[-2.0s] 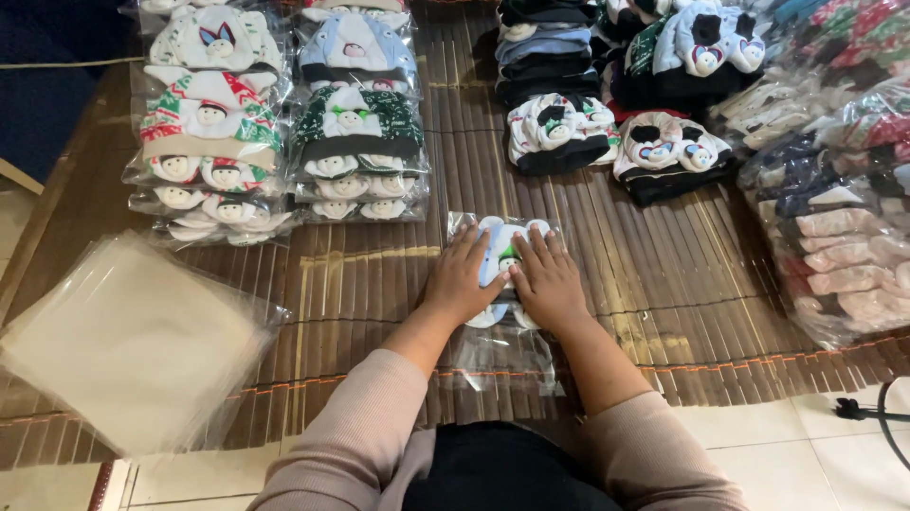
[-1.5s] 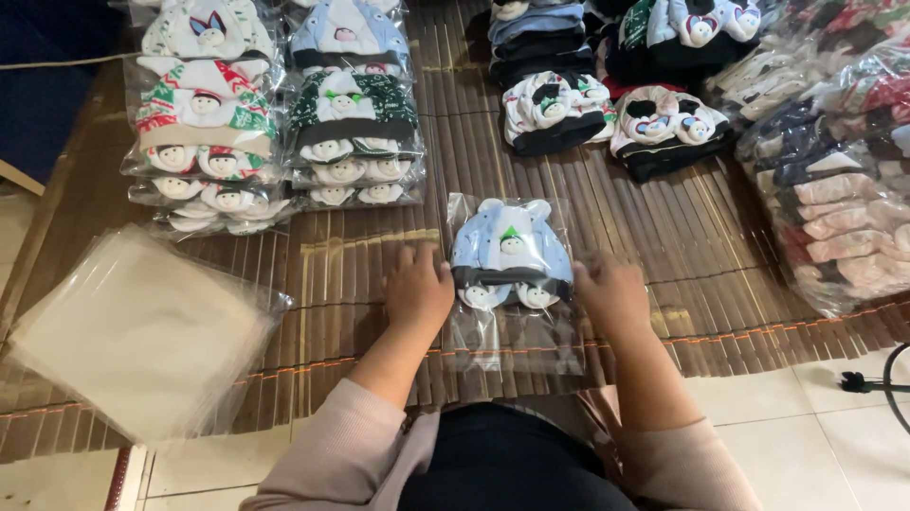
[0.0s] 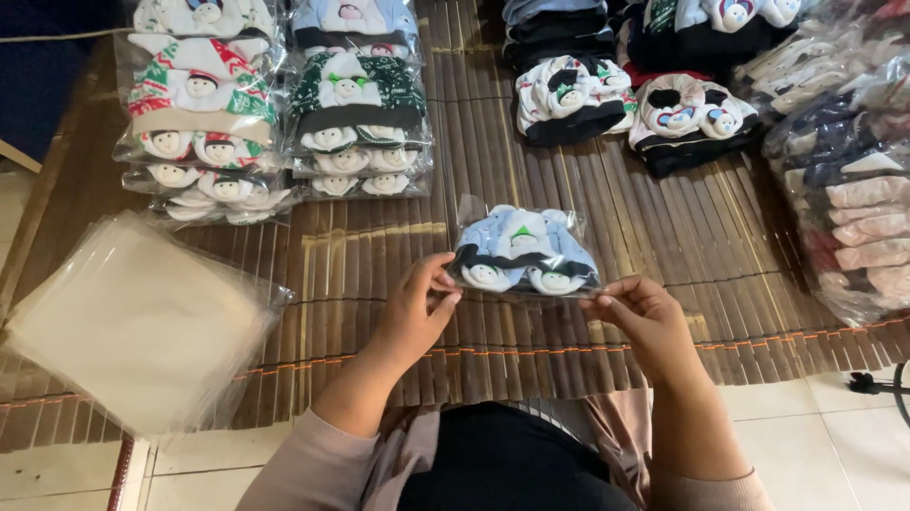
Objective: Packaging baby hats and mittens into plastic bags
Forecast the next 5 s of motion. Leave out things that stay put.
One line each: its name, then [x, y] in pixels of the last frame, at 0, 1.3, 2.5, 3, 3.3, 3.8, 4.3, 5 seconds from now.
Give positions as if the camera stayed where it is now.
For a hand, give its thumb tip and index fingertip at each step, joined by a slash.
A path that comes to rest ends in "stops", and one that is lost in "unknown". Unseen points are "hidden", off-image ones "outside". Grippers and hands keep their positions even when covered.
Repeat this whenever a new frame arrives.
bagged light blue baby hat and mitten set: [523, 250] [513, 259] stops
left hand: [454, 297]/[451, 258] [516, 245]/[509, 206] [513, 242]/[504, 213] [508, 239]/[502, 203] [502, 253]/[488, 217] [501, 258]/[482, 220] [502, 259]/[483, 221] [466, 274]/[433, 276]
right hand: [602, 300]/[606, 293] [518, 247]/[519, 210] [515, 244]/[514, 214] [522, 240]/[520, 204] [511, 268]/[513, 228] [506, 276]/[511, 235] [507, 275]/[511, 236] [499, 327]/[494, 274]

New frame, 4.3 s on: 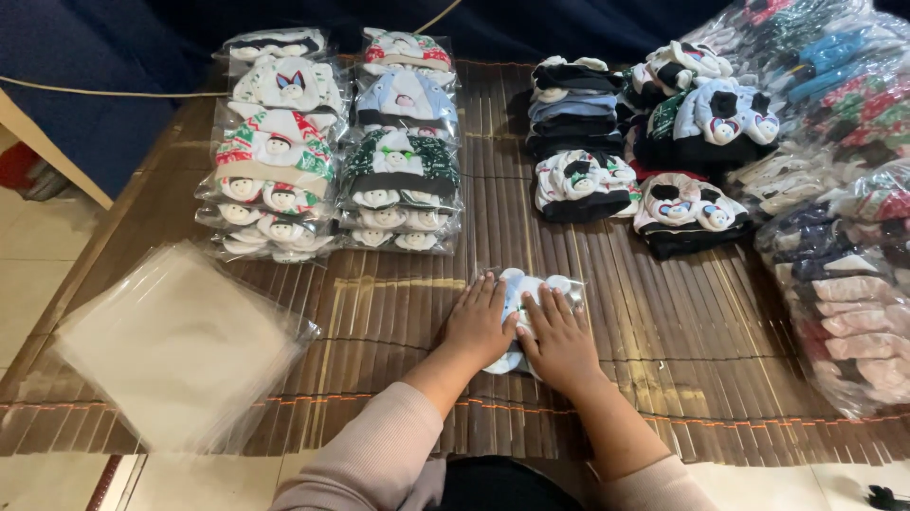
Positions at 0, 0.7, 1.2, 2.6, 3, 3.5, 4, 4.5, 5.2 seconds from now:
bagged light blue baby hat and mitten set: [528, 321] [524, 322] [520, 318] [309, 329] [371, 323] [406, 301] [422, 311] [506, 288] [515, 223]
white patterned baby hat with black brim: [584, 187] [584, 187] [584, 187] [584, 187] [584, 187] [584, 187] [589, 189] [592, 188] [607, 306]
white patterned baby mitten: [616, 172] [616, 172] [616, 172] [616, 172] [616, 172] [616, 172] [616, 172] [623, 201] [636, 251]
white patterned baby mitten: [579, 177] [579, 177] [579, 177] [579, 177] [579, 177] [579, 177] [579, 177] [603, 153] [615, 274]
left hand: [516, 316]/[501, 279] [481, 327]/[449, 325] [488, 318]/[471, 309] [246, 354]/[243, 324] [311, 349]/[309, 320] [360, 333]/[354, 298] [377, 348]/[387, 315] [466, 307]/[470, 284] [504, 249]/[483, 222]
right hand: [519, 332]/[526, 295] [508, 381]/[508, 328] [525, 377]/[509, 329] [503, 370]/[502, 315] [521, 366]/[520, 318] [573, 259]/[573, 226] [602, 199]/[588, 180] [627, 169]/[616, 144] [643, 307]/[630, 268]

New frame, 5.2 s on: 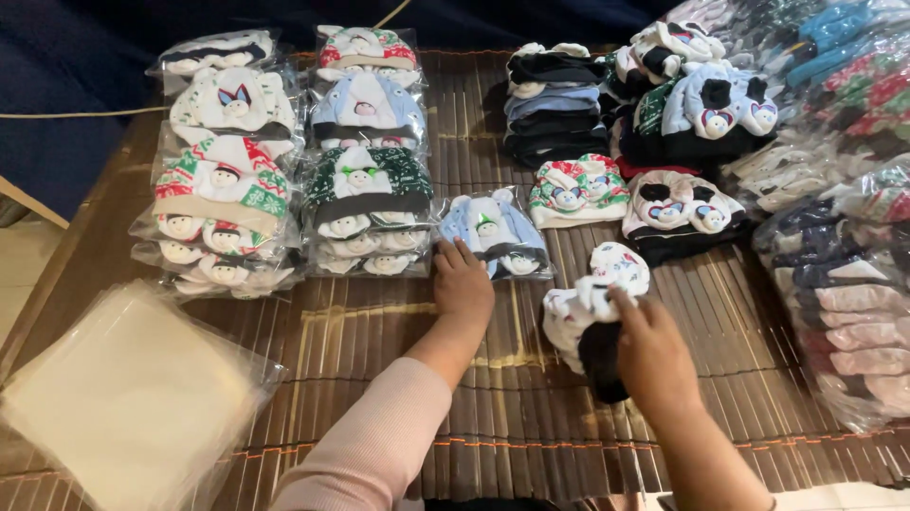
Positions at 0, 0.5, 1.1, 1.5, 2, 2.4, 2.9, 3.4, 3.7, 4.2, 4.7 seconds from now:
white patterned baby hat with black brim: [590, 334] [557, 353] [546, 365] [542, 367] [483, 373] [450, 364] [466, 373] [466, 373] [466, 373] [480, 361] [485, 326]
white patterned baby mitten: [620, 268] [620, 268] [611, 269] [606, 278] [569, 338] [572, 344] [559, 358] [561, 365] [556, 374] stops
white patterned baby mitten: [597, 297] [538, 359] [520, 371] [517, 374] [460, 374] [426, 387] [438, 409] [345, 388] [330, 406] stops
left hand: [481, 265]/[456, 237] [485, 278]/[494, 240] [531, 388]/[520, 320] [491, 406]/[498, 336] [430, 361]/[445, 334] [412, 401]/[419, 364] [455, 421]/[459, 385] [359, 390]/[361, 359] [393, 432]/[394, 387] [422, 396]/[426, 361] [412, 336]/[418, 308]
right hand: [629, 332]/[613, 290] [549, 400]/[534, 362] [611, 308]/[608, 270] [621, 295]/[619, 274] [564, 367]/[565, 324] [581, 364]/[575, 339] [550, 376]/[549, 354] [552, 384]/[553, 355] [527, 428]/[516, 373] [544, 389]/[529, 354] [555, 327]/[535, 297]

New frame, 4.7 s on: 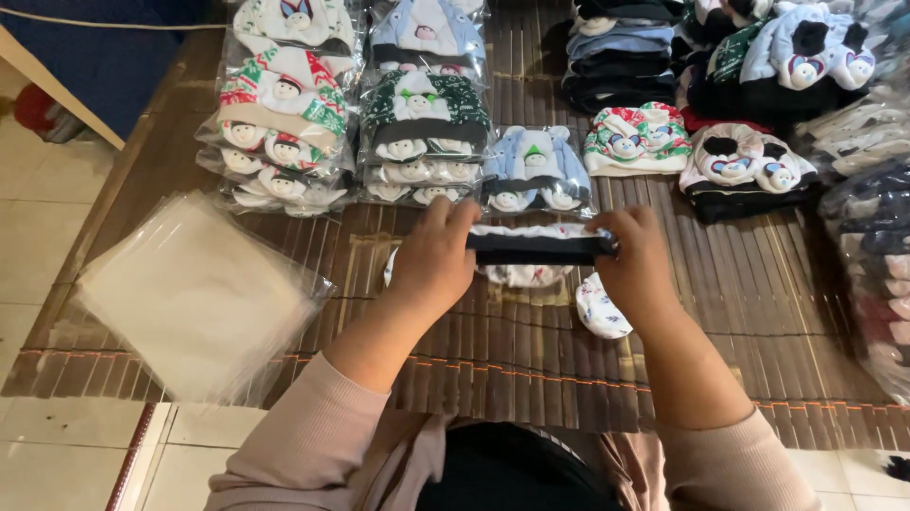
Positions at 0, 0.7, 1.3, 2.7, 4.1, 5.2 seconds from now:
white patterned baby hat with black brim: [535, 251] [515, 290] [516, 283] [526, 275] [533, 288] [529, 278]
white patterned baby mitten: [604, 305] [606, 297] [609, 299] hidden [559, 330] [559, 330]
white patterned baby mitten: [392, 267] [392, 267] [392, 267] [392, 267] [402, 267] [517, 327]
left hand: [462, 254]/[472, 225] [504, 327]/[519, 305] [513, 280]/[512, 289] [521, 294]/[538, 282] [539, 337]/[543, 304] [509, 302]/[507, 296]
right hand: [603, 261]/[588, 228] [572, 341]/[567, 291] [592, 332]/[589, 290] [548, 329]/[545, 324] [418, 300]/[393, 275] [511, 350]/[508, 315]

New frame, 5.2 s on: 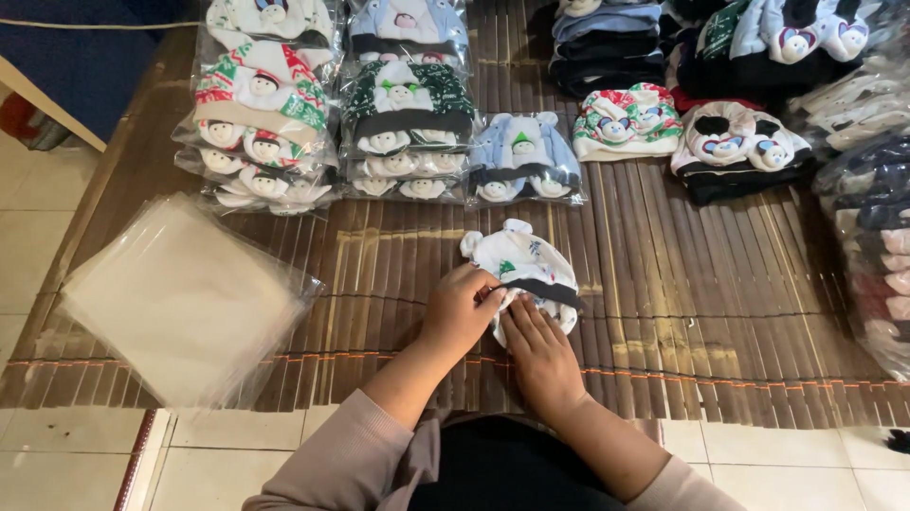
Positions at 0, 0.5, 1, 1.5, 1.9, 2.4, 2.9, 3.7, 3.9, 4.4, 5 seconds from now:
white patterned baby mitten: [560, 315] [560, 315] [560, 315] [560, 315] [534, 322] [538, 318] [580, 327] [584, 343] [617, 330] [563, 290] [547, 304]
white patterned baby mitten: [508, 318] [499, 312] [487, 326] [501, 320] stops
left hand: [502, 293]/[500, 287] [469, 306]/[483, 297] [478, 310]/[480, 305] [482, 330]/[494, 316] [500, 329]/[514, 307] [499, 320]/[516, 293] [500, 318]/[516, 292] [499, 322]/[515, 292] [502, 324]/[521, 300] [508, 323]/[525, 279] [513, 313]/[536, 290]
right hand: [506, 341]/[502, 306] [501, 330]/[505, 315] [496, 356]/[486, 327] [553, 340]/[545, 327] [540, 345]/[539, 341] [549, 336]/[545, 329] [622, 325]/[622, 296] [609, 356]/[612, 342] [630, 337]/[636, 311] [568, 323]/[557, 294] [536, 324]/[528, 306]

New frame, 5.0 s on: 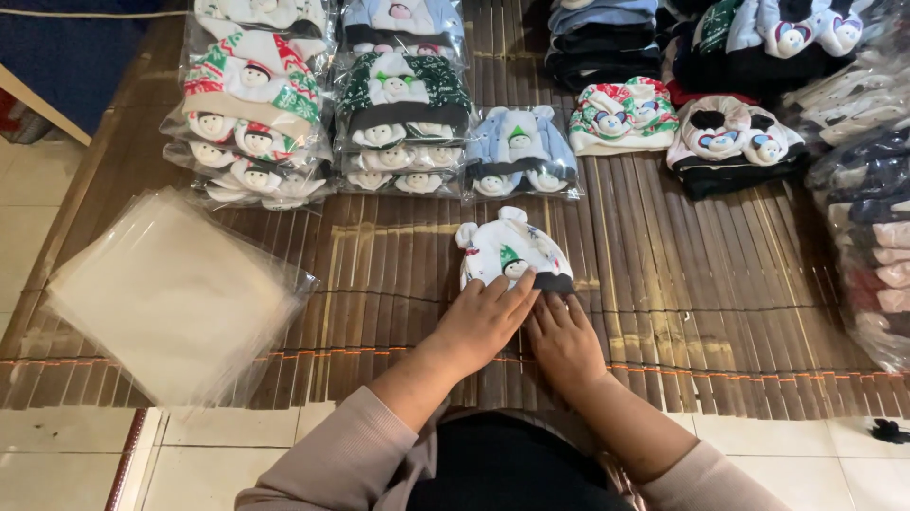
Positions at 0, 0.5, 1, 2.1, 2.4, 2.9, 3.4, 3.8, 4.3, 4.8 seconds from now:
white patterned baby hat with black brim: [513, 258] [511, 257] [505, 264] [500, 269] [501, 272] [499, 273] [499, 273] [500, 277] [500, 280] [505, 267]
white patterned baby mitten: [547, 300] [535, 310] [526, 329] [526, 329] [526, 329] [526, 329] [526, 329] [526, 329] [514, 343] hidden
white patterned baby mitten: [504, 317] [504, 317] [504, 317] [483, 327] [479, 331] [482, 334] [482, 334] [482, 334] [480, 337] hidden
left hand: [510, 309]/[533, 286] [504, 312]/[522, 302] [472, 314]/[481, 318] [524, 330]/[516, 338] [517, 342]/[513, 340] [493, 282]/[489, 234] [497, 282]/[487, 230] [478, 291]/[450, 288] [492, 296]/[456, 277] [508, 283]/[503, 270]
right hand: [533, 321]/[524, 302] [549, 324]/[541, 305] [556, 319]/[550, 306] [557, 319]/[556, 314] [555, 326]/[554, 317] [490, 276]/[492, 234] [499, 283]/[507, 242] [523, 292]/[555, 285] [517, 302]/[546, 277] [514, 293]/[532, 261]

